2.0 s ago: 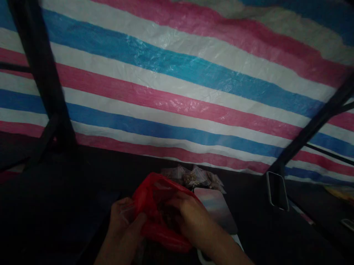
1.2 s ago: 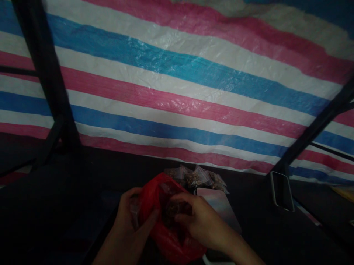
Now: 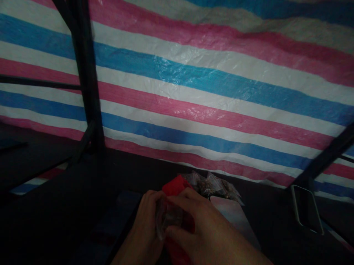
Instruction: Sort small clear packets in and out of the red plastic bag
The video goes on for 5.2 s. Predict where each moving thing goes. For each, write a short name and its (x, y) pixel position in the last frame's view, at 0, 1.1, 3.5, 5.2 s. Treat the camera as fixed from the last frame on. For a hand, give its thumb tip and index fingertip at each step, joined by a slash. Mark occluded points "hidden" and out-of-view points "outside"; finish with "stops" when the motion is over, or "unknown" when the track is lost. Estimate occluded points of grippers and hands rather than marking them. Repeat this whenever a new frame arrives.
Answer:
small clear plastic packet: (160, 219) (161, 222) (157, 213) (154, 212)
small clear plastic cup: (173, 216) (166, 215) (190, 224) (182, 223)
left hand: (163, 216)/(167, 202) (170, 223)/(172, 192) (169, 223)/(169, 215) (169, 210)/(165, 208)
right hand: (170, 231)/(157, 210) (186, 224)/(150, 208) (199, 237)/(183, 224) (188, 237)/(178, 224)

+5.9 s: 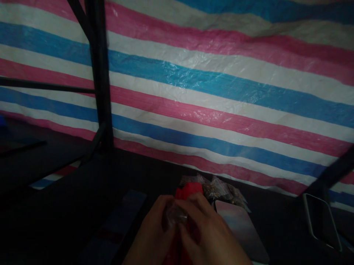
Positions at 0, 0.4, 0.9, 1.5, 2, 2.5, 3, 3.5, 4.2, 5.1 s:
red plastic bag: (185, 225) (185, 225) (185, 225) (185, 225) (188, 226) (188, 230) (190, 231) (191, 232) (191, 234) (192, 236)
small clear plastic packet: (168, 217) (168, 217) (167, 216) (153, 211) (162, 227) (152, 220) (159, 234) (163, 236) (159, 226) (160, 226)
small clear plastic cup: (178, 215) (174, 214) (173, 211) (196, 217) (191, 238) (190, 249) (190, 239) (189, 240) (192, 247) (196, 241)
left hand: (176, 215)/(178, 203) (184, 210)/(184, 205) (184, 209)/(181, 202) (164, 199)/(161, 203) (168, 224)/(166, 225) (166, 209)/(156, 204) (170, 234)/(170, 205) (177, 242)/(173, 197) (176, 236)/(168, 192) (180, 237)/(170, 191)
right hand: (184, 227)/(169, 203) (192, 223)/(163, 207) (189, 216)/(168, 203) (201, 224)/(187, 211) (195, 253)/(185, 233) (197, 262)/(183, 236) (198, 258)/(182, 237) (194, 260)/(182, 236) outside/(186, 240) (199, 261)/(191, 238)

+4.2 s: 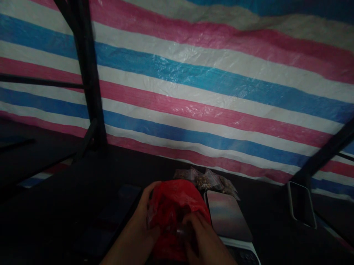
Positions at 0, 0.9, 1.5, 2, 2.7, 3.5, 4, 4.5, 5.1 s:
red plastic bag: (177, 217) (178, 219) (180, 218) (181, 218) (183, 212) (184, 218) (181, 218) (181, 219) (183, 220)
small clear plastic packet: (151, 214) (152, 215) (155, 215) (155, 214) (152, 211) (151, 207) (147, 208) (150, 204) (159, 210)
small clear plastic cup: (184, 232) (187, 227) (180, 229) (181, 229) (191, 220) (179, 219) (177, 205) (180, 210) (164, 205)
left hand: (167, 222)/(160, 184) (171, 223)/(163, 183) (172, 225)/(169, 184) (169, 228)/(168, 186) (166, 224)/(163, 182) (174, 203)/(167, 197) (171, 202)/(169, 198) (170, 203)/(165, 193) (173, 206)/(166, 183)
right hand: (193, 247)/(178, 226) (189, 243)/(182, 224) (190, 247)/(172, 225) (187, 243)/(173, 222) (196, 230)/(187, 210) (181, 232)/(169, 212) (178, 214)/(172, 203) (181, 219)/(175, 210) (175, 211)/(152, 199)

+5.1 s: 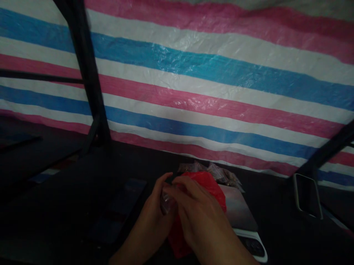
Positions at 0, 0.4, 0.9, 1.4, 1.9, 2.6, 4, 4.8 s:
red plastic bag: (192, 210) (192, 210) (191, 210) (191, 215) (193, 214) (189, 215) (184, 208) (191, 191)
small clear plastic packet: (165, 202) (162, 198) (165, 214) (161, 207) (162, 211) (164, 215) hidden (172, 210)
small clear plastic cup: (170, 197) (178, 189) (186, 219) (186, 242) (193, 225) (201, 213) hidden (184, 205)
left hand: (179, 198)/(171, 176) (177, 190)/(174, 186) (182, 207)/(174, 195) (178, 207)/(174, 189) (181, 225)/(181, 186) (184, 219)/(177, 186) (175, 204)/(172, 184) (186, 206)/(174, 176)
right hand: (182, 203)/(158, 191) (191, 198)/(172, 182) (190, 224)/(175, 210) (195, 255)/(178, 231) (200, 237)/(187, 220) (206, 220)/(198, 203) (194, 224)/(182, 205) (188, 216)/(184, 202)

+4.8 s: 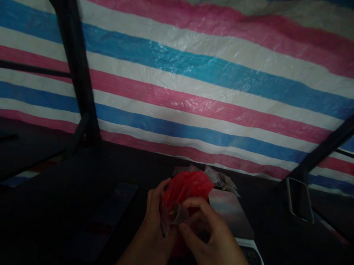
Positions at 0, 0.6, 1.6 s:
small clear plastic packet: (165, 219) (162, 222) (164, 209)
small clear plastic cup: (178, 213) (169, 218) (173, 205)
left hand: (180, 214)/(169, 180) (177, 213)/(172, 185) (173, 212)/(169, 191)
right hand: (182, 225)/(178, 209) (184, 229)/(158, 223) (171, 212)/(161, 204)

